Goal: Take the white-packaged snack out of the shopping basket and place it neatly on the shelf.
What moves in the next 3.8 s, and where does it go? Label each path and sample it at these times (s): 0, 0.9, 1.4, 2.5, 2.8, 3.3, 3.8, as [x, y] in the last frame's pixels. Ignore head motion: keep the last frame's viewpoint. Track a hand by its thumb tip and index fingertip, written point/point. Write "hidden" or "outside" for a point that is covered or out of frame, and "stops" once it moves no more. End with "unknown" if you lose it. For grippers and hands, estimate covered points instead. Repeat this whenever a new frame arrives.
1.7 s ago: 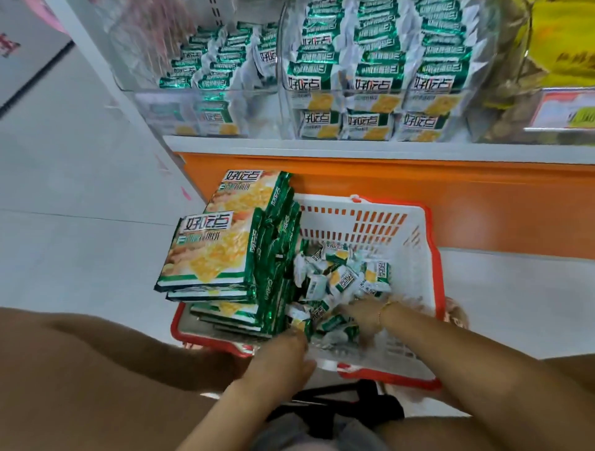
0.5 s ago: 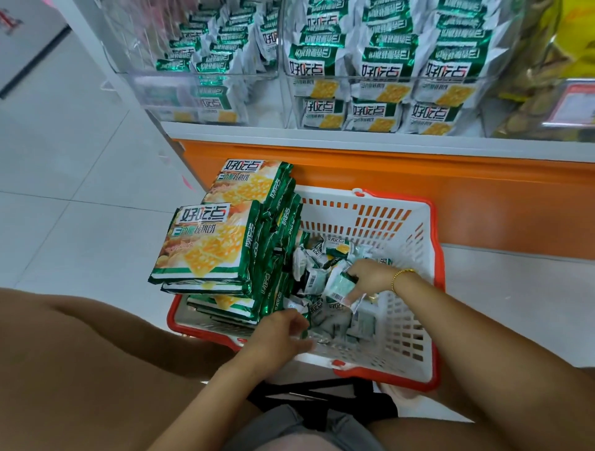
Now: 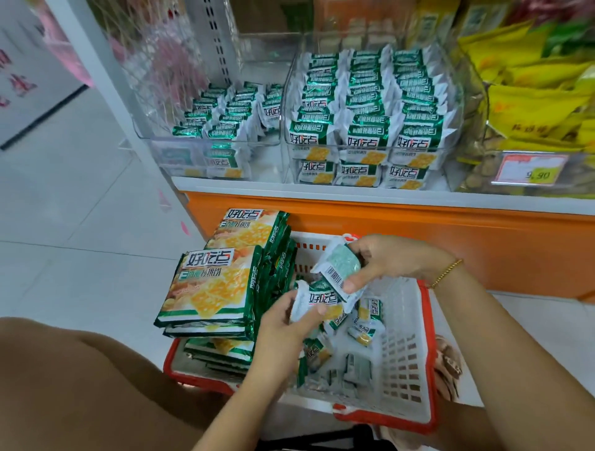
bunch of small white-and-green snack packets: [330, 284] [314, 231] [297, 178] [226, 121] [218, 97] [265, 99] [264, 124]
left hand: [327, 307]/[319, 289] [301, 247]/[315, 244] [297, 202]/[300, 201] [228, 112]/[226, 111] [196, 73]/[193, 74] [194, 131]/[207, 126] [200, 136]/[209, 130]
right hand: [344, 289]/[332, 278] [328, 266]/[299, 213] [285, 207]/[299, 150] [220, 136]/[211, 110] [209, 108]/[208, 94] [249, 108]/[258, 76] [268, 129]/[272, 106]

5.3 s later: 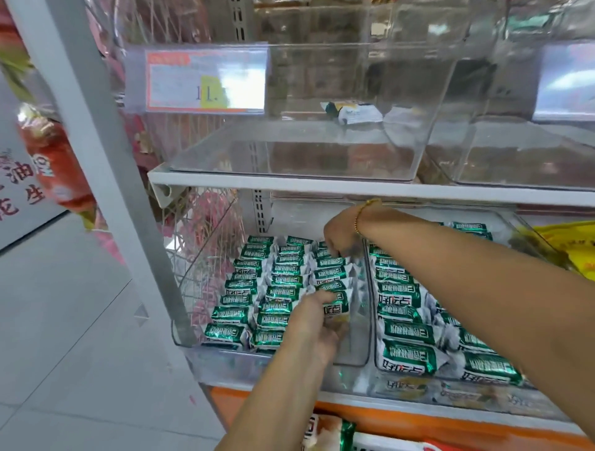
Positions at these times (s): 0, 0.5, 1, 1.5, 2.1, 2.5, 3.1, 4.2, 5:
left hand: [338, 301]/[335, 296] [328, 302]/[317, 295] [332, 298]/[317, 296] [335, 296]/[322, 296] [329, 298]/[328, 299] [337, 302]/[334, 300] [327, 291]/[327, 288] [322, 285]/[311, 300] [328, 291]/[321, 299]
right hand: [340, 253]/[336, 251] [342, 249]/[343, 249] [338, 252]/[346, 250] [332, 240]/[336, 235] [320, 239]/[303, 237] [324, 235]/[325, 235] [328, 265]/[333, 247] [323, 261]/[344, 250] [334, 247]/[344, 250]

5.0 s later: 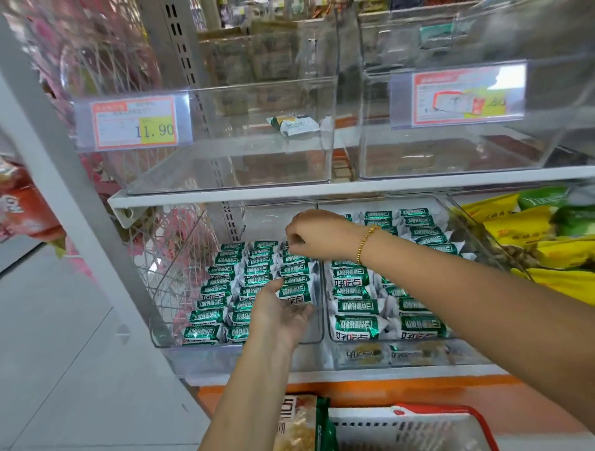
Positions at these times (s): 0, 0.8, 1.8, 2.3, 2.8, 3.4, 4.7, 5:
bunch of small white-and-green snack packets: hidden hidden outside outside outside outside [294, 399] [241, 364]
left hand: [289, 283]/[287, 292] outside outside outside outside outside [275, 369]/[290, 359] [232, 343]/[255, 340]
right hand: [291, 244]/[301, 246] outside outside outside outside outside [292, 366]/[309, 341] [237, 373]/[261, 337]

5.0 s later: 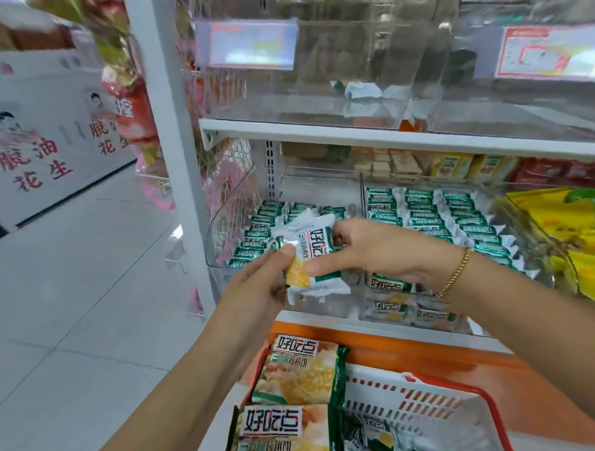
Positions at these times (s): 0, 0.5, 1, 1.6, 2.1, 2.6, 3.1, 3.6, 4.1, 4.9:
bunch of small white-and-green snack packets: [311, 256] [327, 231] [331, 257] [327, 265] [332, 274] [340, 259] [334, 265] [323, 270] stops
bunch of small white-and-green snack packets: hidden hidden hidden hidden hidden hidden hidden hidden [388, 449] [370, 435]
left hand: [295, 251]/[306, 262] [281, 279]/[278, 257] [283, 282]/[281, 257] [280, 282]/[280, 258] [310, 271]/[320, 267] [342, 276]/[331, 288] [326, 269]/[338, 270] [401, 391]/[381, 419] outside outside/[327, 446]
right hand: [298, 272]/[311, 262] [319, 252]/[333, 226] [328, 278]/[332, 244] [322, 280]/[337, 250] [357, 225]/[360, 218] [359, 231]/[359, 218] [358, 239]/[360, 222] [415, 400]/[429, 393] outside/[384, 445] [370, 432]/[374, 436]

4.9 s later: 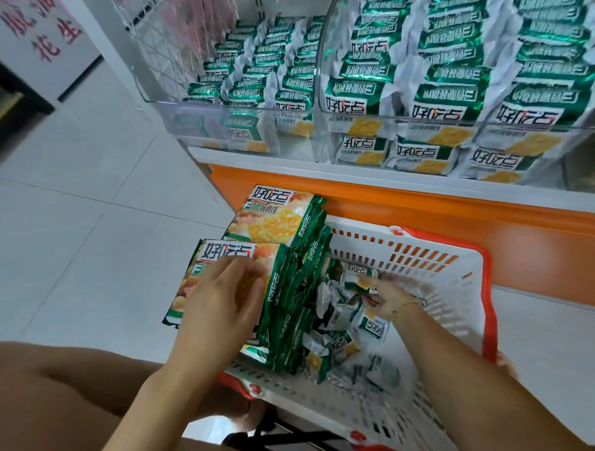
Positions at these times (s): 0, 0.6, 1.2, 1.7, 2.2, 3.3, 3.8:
bunch of small white-and-green snack packets: [359, 280] [353, 277] [366, 251] [308, 271] [293, 258] [288, 65] [291, 99]
left hand: [259, 279]/[265, 275] [255, 274]/[261, 271] [290, 261]/[296, 246] [290, 275]/[310, 276] [278, 245]/[275, 222] [285, 82]/[278, 29] [276, 110]/[298, 62]
right hand: [357, 277]/[365, 282] [349, 268]/[356, 276] [366, 247]/[368, 239] [326, 281]/[304, 253] [294, 281]/[308, 258] outside outside/[288, 3]

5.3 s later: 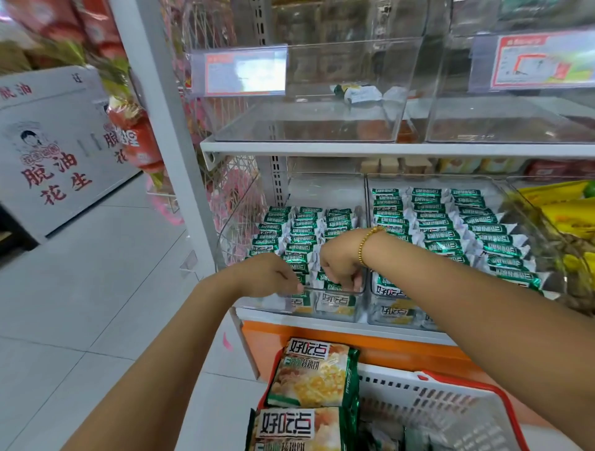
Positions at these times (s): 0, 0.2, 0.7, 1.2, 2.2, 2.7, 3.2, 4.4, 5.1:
bunch of small white-and-green snack packets: hidden hidden hidden outside outside outside [452, 434] [427, 405] [363, 321]
left hand: [300, 285]/[298, 283] [309, 268]/[315, 262] [324, 278]/[299, 297] [343, 299]/[325, 314] [335, 442]/[330, 424] [337, 436]/[332, 422] [457, 448]/[395, 404] [398, 407]/[386, 387] [362, 308]/[343, 303]
right hand: [349, 287]/[344, 281] [346, 289]/[343, 286] [322, 289]/[337, 282] [386, 315]/[396, 317] outside outside [433, 426]/[409, 370] [423, 439]/[441, 379] [348, 325]/[339, 280]

